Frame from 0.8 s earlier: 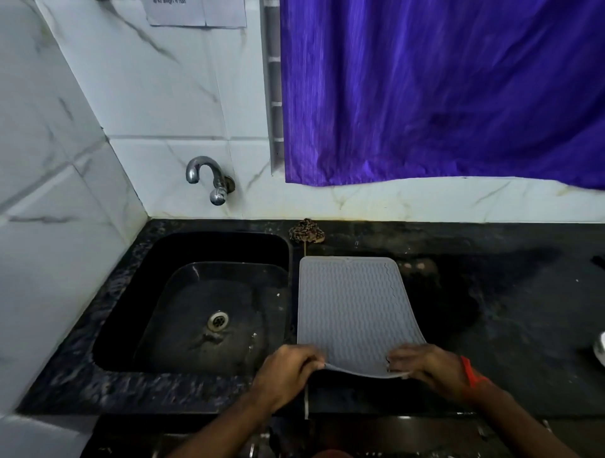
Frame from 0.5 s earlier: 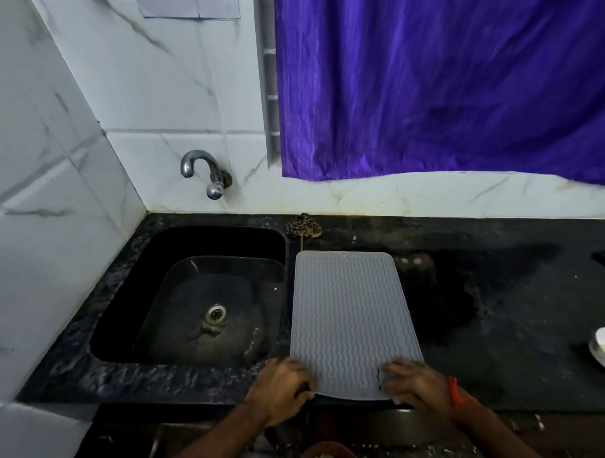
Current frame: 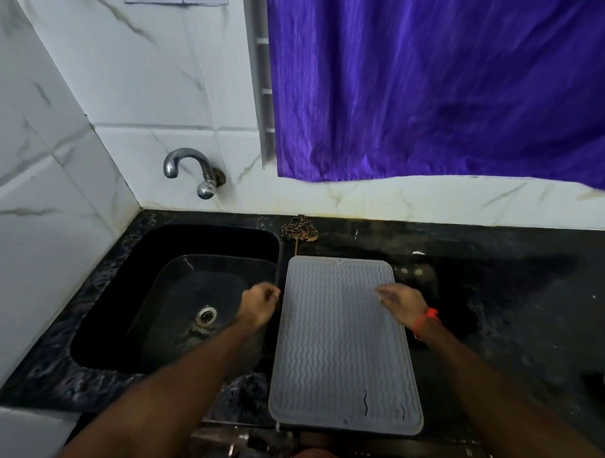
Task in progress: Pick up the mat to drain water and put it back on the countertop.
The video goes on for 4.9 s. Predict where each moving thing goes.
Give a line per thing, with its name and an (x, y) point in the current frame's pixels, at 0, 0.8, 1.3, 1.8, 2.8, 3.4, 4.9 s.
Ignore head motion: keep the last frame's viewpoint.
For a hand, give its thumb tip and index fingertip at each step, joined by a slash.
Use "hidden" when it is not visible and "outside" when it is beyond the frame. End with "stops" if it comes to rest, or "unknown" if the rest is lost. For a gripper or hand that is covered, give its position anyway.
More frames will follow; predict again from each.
gray ribbed silicone drying mat: (342, 336) (342, 330) (342, 323) (342, 309) (341, 312) (337, 316) (345, 324)
left hand: (274, 295)/(278, 295) (291, 259)/(291, 258) (296, 255)/(294, 257) (294, 241)/(292, 245) (302, 306)/(304, 294) (298, 369)/(304, 350) (346, 406)/(347, 375)
right hand: (382, 302)/(378, 294) (380, 267)/(377, 255) (383, 260)/(380, 257) (377, 245)/(377, 243) (371, 310)/(373, 294) (380, 376)/(380, 358) (371, 418)/(378, 404)

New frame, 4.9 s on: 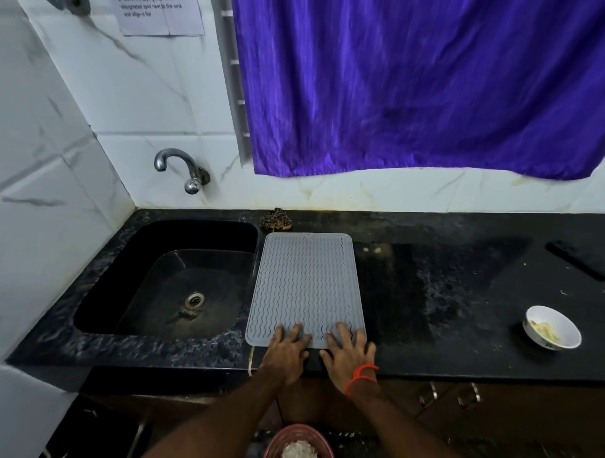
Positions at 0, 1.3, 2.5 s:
left hand: (306, 351)/(308, 328) (318, 353)/(317, 327) (295, 340)/(294, 321)
right hand: (325, 357)/(334, 352) (333, 348)/(350, 321) (332, 337)/(334, 323)

